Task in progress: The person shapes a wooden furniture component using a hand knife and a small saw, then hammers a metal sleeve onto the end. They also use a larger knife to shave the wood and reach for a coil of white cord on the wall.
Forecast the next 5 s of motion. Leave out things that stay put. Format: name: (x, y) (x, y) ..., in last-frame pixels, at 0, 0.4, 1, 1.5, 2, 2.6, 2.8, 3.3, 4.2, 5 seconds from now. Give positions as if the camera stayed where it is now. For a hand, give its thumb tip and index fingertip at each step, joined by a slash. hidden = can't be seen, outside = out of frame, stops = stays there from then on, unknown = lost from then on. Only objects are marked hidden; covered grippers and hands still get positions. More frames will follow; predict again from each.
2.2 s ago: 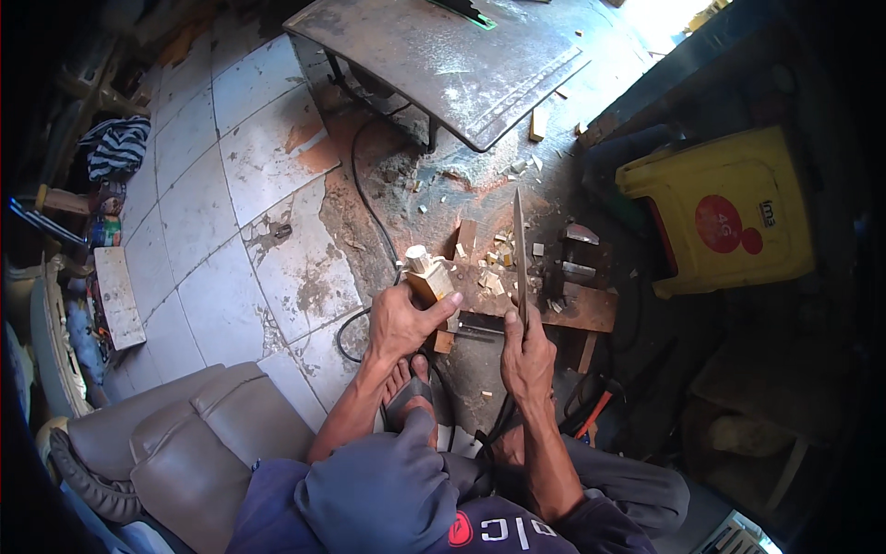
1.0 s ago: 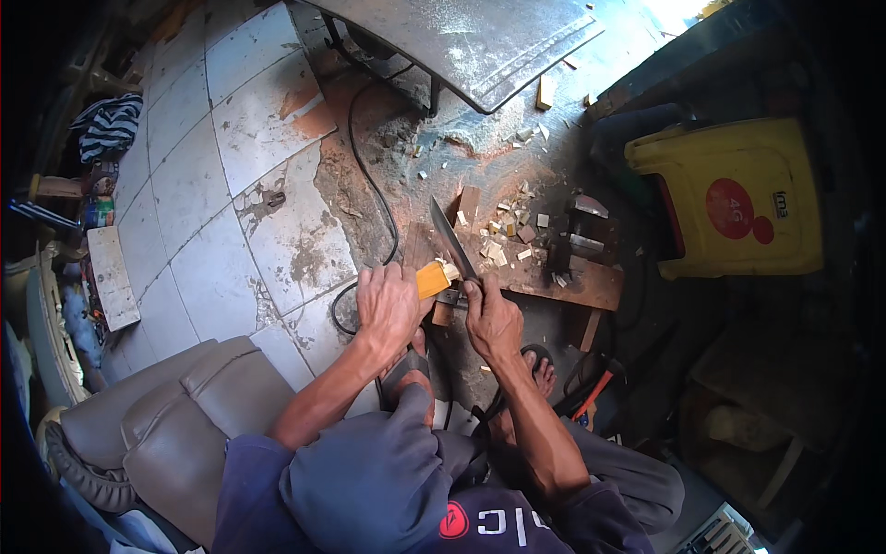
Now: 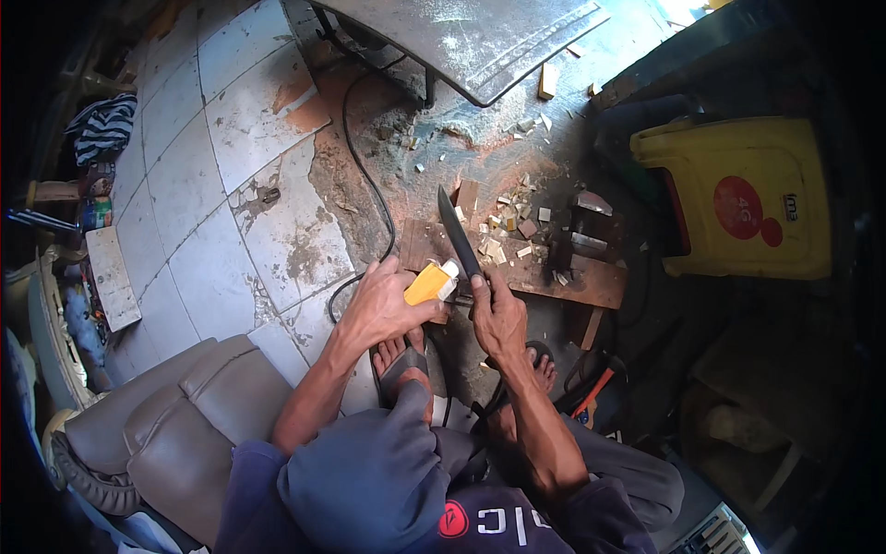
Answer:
long knife with dark handle: (460, 240) (451, 238) (449, 246) (440, 254) (447, 250) (451, 250) (440, 254) (449, 242) (439, 244) (444, 228)
left hand: (436, 307)/(418, 284) (437, 306)/(418, 290) (440, 312)/(410, 295) (437, 311)/(414, 290) (439, 312)/(413, 291) (439, 312)/(414, 293) (438, 312)/(413, 293) (440, 305)/(409, 294) (435, 289)/(413, 298) (425, 281)/(421, 302)

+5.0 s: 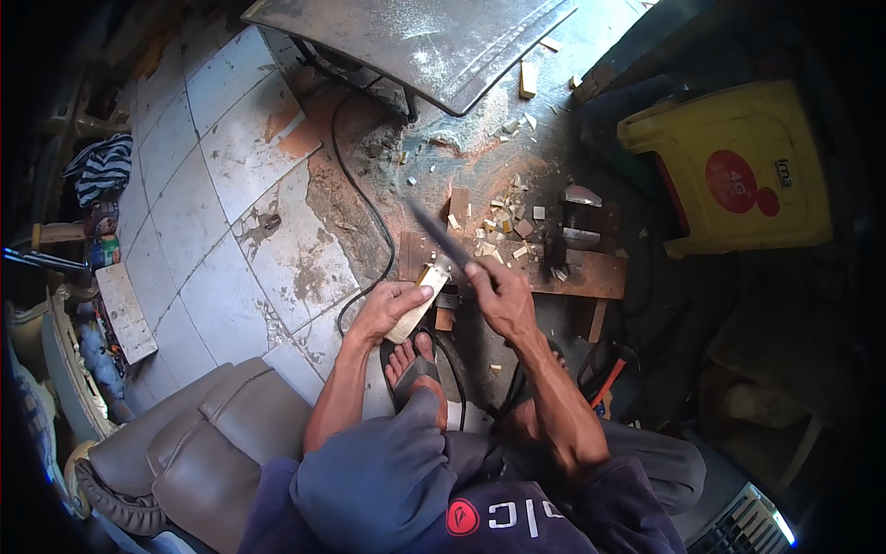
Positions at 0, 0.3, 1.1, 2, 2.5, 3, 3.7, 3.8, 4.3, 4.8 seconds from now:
yellow carved wooden piece: (418, 302) (427, 294) (419, 293) (423, 289) (429, 289) (434, 285) (434, 290) (439, 280) (434, 284) (436, 289)
long knife with dark handle: (440, 237) (465, 230) (471, 291) (463, 296) (477, 297) (467, 283) (458, 298) (460, 275) (467, 298) (461, 295)
left hand: (427, 290)/(425, 310) (431, 312)/(434, 285) (431, 310)/(406, 299) (433, 306)/(414, 304) (436, 309)/(412, 301) (442, 313)/(414, 304) (441, 309)/(414, 302) (441, 308)/(414, 301) (431, 304)/(411, 296) (444, 313)/(414, 303)
right hand: (475, 268)/(477, 270) (488, 274)/(491, 249) (499, 339)/(502, 307) (498, 344)/(492, 312) (506, 343)/(501, 312) (499, 339)/(495, 307) (491, 345)/(487, 313) (491, 332)/(489, 301) (498, 341)/(494, 310) (489, 347)/(488, 315)

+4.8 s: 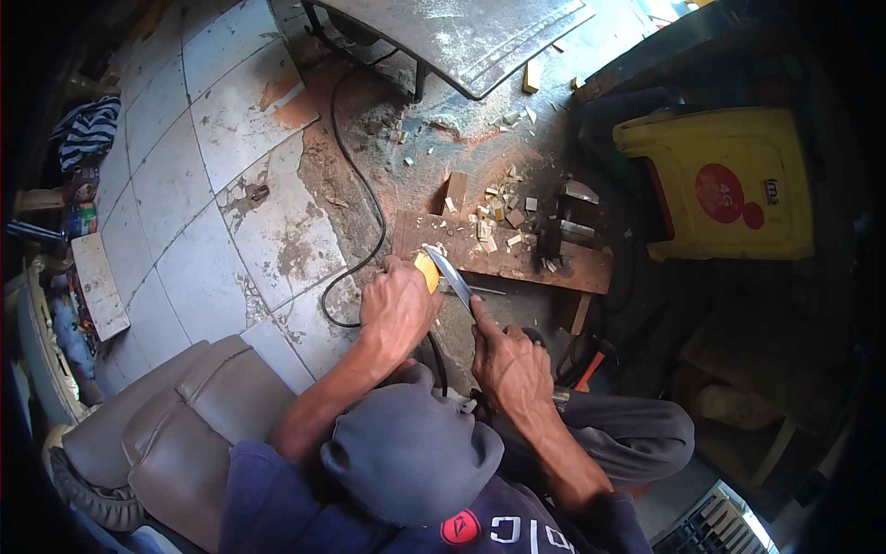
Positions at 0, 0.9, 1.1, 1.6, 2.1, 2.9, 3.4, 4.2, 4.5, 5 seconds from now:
yellow carved wooden piece: (426, 271) (417, 274) (418, 275) (409, 287) (406, 291) (407, 298) (399, 297) stops
long knife with dark handle: (453, 278) (456, 285) (458, 285) (454, 287) (449, 284) (438, 264) (436, 267) (441, 283) (432, 277) (427, 274)
left hand: (434, 295)/(404, 284) (431, 293)/(400, 292) (430, 291)/(404, 295) (426, 280)/(407, 293) (425, 277)/(416, 299) (423, 275)/(421, 297) (410, 271)/(411, 296) (391, 267)/(410, 278) (389, 262)/(412, 274) (380, 260)/(410, 269)
right hand: (479, 331)/(479, 299) (484, 341)/(481, 307) (483, 342)/(480, 308) (480, 343)/(478, 309) (471, 343)/(471, 308) (460, 321)/(459, 289) (460, 325)/(461, 291) (466, 341)/(466, 307) (449, 335)/(451, 301) (450, 331)/(450, 297)

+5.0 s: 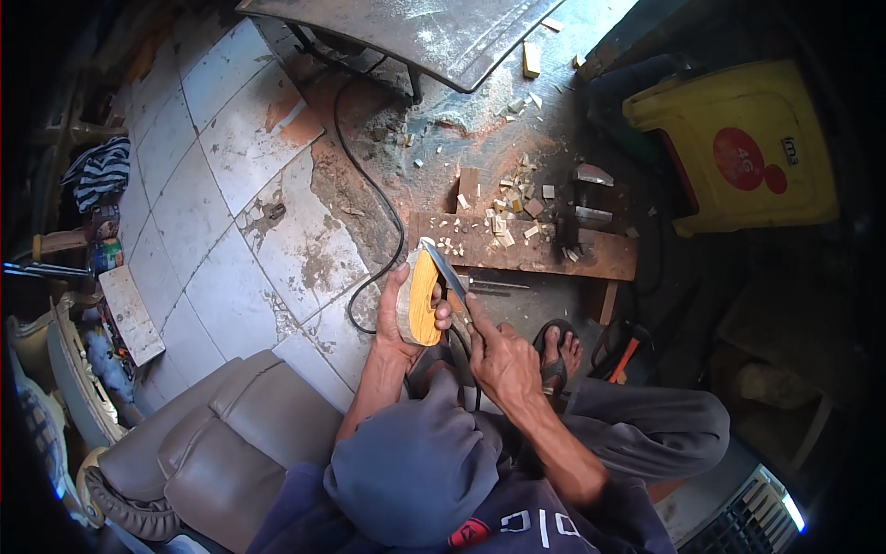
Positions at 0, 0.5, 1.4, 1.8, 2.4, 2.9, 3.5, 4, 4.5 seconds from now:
long knife with dark handle: (448, 274) (448, 274) (447, 265) (446, 254) (444, 256) (452, 274) (445, 251) (455, 276) (455, 280)
left hand: (401, 265)/(433, 271) (398, 266)/(433, 280) (393, 264)/(427, 286) (397, 265)/(428, 278) (392, 265)/(422, 289) (391, 265)/(426, 271) (394, 265)/(431, 268) (392, 266)/(428, 276) (393, 272)/(432, 281)
right hand: (476, 330)/(474, 296) (474, 333)/(472, 296) (477, 319)/(474, 284) (476, 316)/(473, 282) (474, 315)/(472, 284) (497, 323)/(488, 295) (476, 307)/(473, 274) (489, 320)/(482, 289) (486, 327)/(480, 295)

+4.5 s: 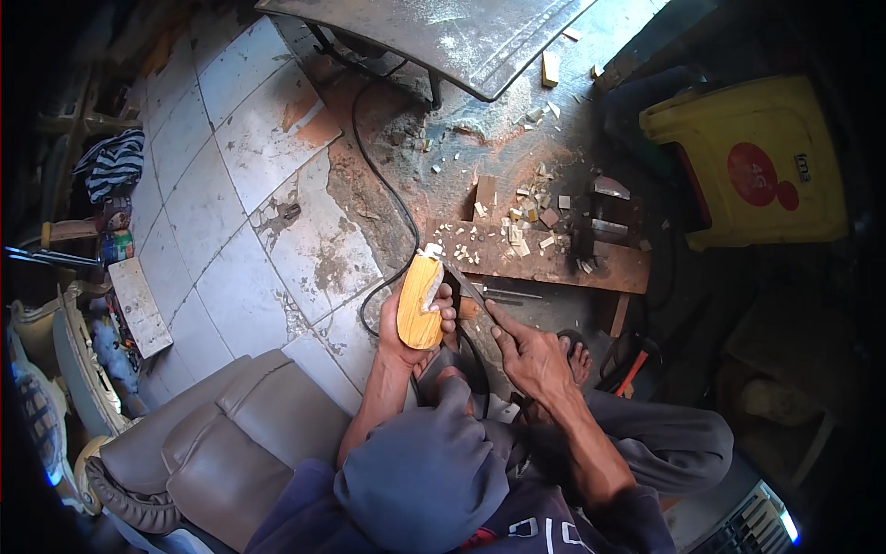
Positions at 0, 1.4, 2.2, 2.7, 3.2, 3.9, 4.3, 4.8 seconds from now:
yellow carved wooden piece: (421, 299) (429, 327) (422, 317) (415, 327) (426, 313) (427, 299) (436, 277) (447, 286)
long knife with dark handle: (469, 288) (511, 234) (460, 300) (471, 304) (507, 230) (556, 222) stops
short metal sleeve: hidden hidden hidden hidden hidden (477, 277) (506, 264) (513, 263)
left hand: (406, 277)/(445, 288) (380, 322)/(446, 325) (384, 279)/(442, 287) (386, 282)/(442, 301) (381, 277)/(440, 288) (378, 253)/(444, 255) (404, 275)/(423, 243) (427, 287)/(443, 251)
right hand: (498, 336)/(493, 304) (530, 275)/(537, 239) (515, 344)/(510, 305) (528, 341)/(520, 305) (530, 277)/(538, 247) (473, 295)/(474, 263) (508, 277)/(500, 253) (527, 267)/(502, 253)

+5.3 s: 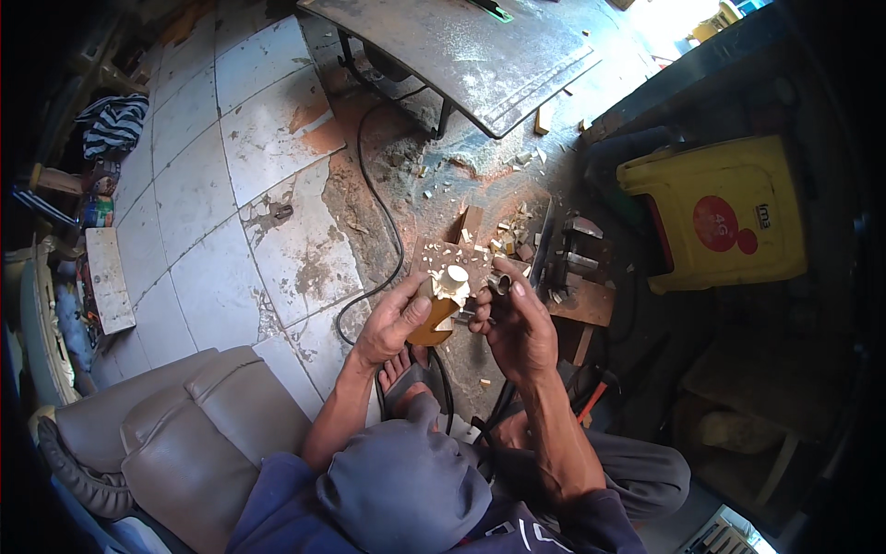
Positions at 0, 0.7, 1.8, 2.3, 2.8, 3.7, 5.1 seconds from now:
yellow carved wooden piece: (439, 305) (441, 305) (440, 289) (442, 291) (448, 291) (454, 278) (448, 281)
short metal sleeve: (500, 284) (475, 290) (461, 282) (459, 284) (464, 285) (434, 267) (471, 268)
claw hammer with orange handle: (592, 402) (592, 402) (592, 402) (592, 402) (592, 402) hidden (569, 319)
left hand: (427, 302)/(440, 278) (442, 312)/(453, 286) (442, 293)/(458, 264) (462, 307)/(470, 270) (458, 302)/(468, 272) (444, 284)/(452, 261) (471, 286)/(474, 262)
right hand: (515, 286)/(492, 263) (480, 306)/(484, 266) (470, 301)/(465, 260) (468, 302)/(469, 268) (479, 300)/(486, 254) (592, 354)/(614, 312) (563, 373)/(581, 325)

